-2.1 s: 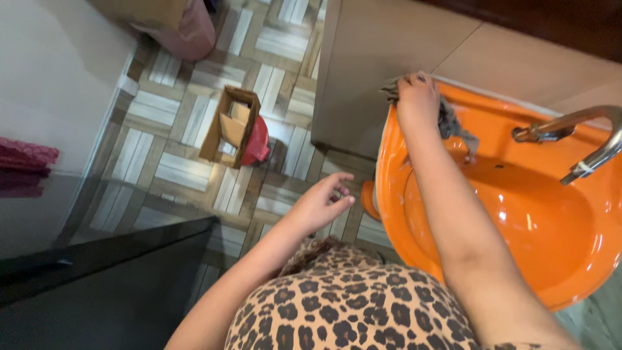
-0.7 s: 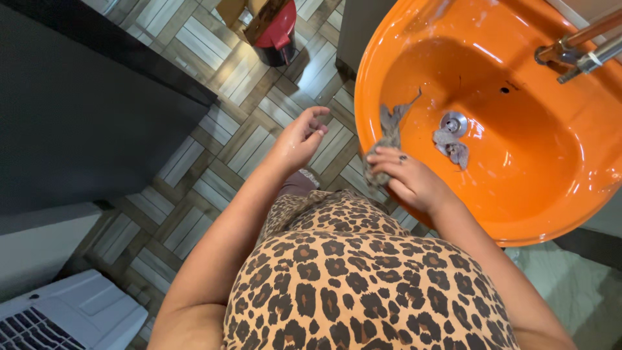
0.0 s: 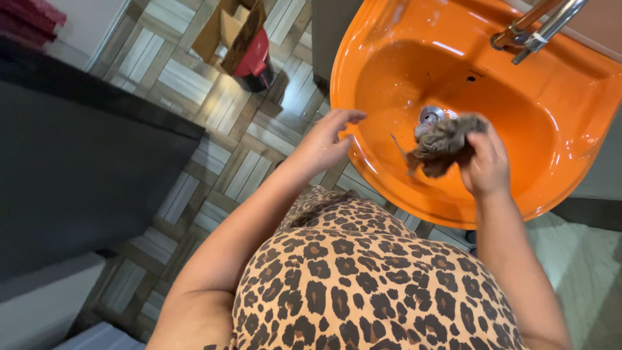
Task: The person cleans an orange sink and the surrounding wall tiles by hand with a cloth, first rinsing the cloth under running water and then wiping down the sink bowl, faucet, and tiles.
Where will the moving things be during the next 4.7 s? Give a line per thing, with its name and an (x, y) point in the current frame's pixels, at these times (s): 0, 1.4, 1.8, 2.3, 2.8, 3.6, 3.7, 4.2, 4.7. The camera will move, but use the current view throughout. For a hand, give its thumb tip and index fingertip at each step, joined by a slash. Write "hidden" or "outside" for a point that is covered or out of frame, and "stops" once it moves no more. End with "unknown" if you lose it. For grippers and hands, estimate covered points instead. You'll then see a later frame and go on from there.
grey cleaning cloth: (444, 142) (433, 10) (430, 15) (429, 27) (432, 103) (442, 29) (442, 32) (492, 60) (453, 39)
left hand: (345, 136)/(359, 115) (413, 61)/(410, 23) (404, 60)/(416, 15) (425, 89)/(437, 48) (402, 162)/(429, 127) (427, 99)/(439, 78) (429, 97)/(445, 76) (428, 123)/(444, 113) (421, 116)/(437, 102)
right hand: (475, 133)/(464, 117) outside (456, 7)/outside (445, 37)/(451, 24) (475, 97)/(474, 76) (452, 34)/outside (459, 33)/(454, 10) (506, 62)/(539, 35) (443, 45)/(453, 12)

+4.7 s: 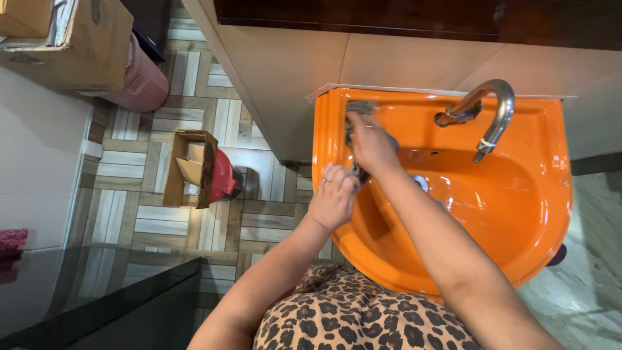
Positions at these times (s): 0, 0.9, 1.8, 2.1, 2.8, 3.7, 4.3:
grey cleaning cloth: (358, 131) (350, 137) (354, 121) (356, 112) (340, 124) (372, 260) (473, 260)
left hand: (349, 193)/(355, 183) (342, 193)/(347, 183) (298, 214)/(296, 201) (289, 218)/(285, 206) (294, 261)/(288, 247) outside outside
right hand: (353, 136)/(351, 115) (344, 113)/(343, 93) (312, 109)/(312, 105) (305, 122)/(309, 120) (318, 162)/(320, 136) (390, 293)/(393, 282) (479, 284)/(489, 278)

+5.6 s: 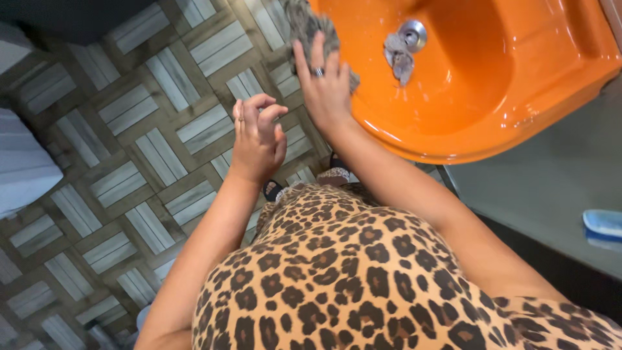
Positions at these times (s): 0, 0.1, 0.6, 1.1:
grey cleaning cloth: (313, 41) (323, 72) (470, 126) (333, 57)
left hand: (279, 130)/(279, 108) (282, 126)/(285, 105) (309, 105)/(314, 80) (290, 108)/(290, 83)
right hand: (312, 74)/(300, 41) (337, 112)/(325, 85) (467, 147)/(478, 127) (311, 62)/(324, 49)

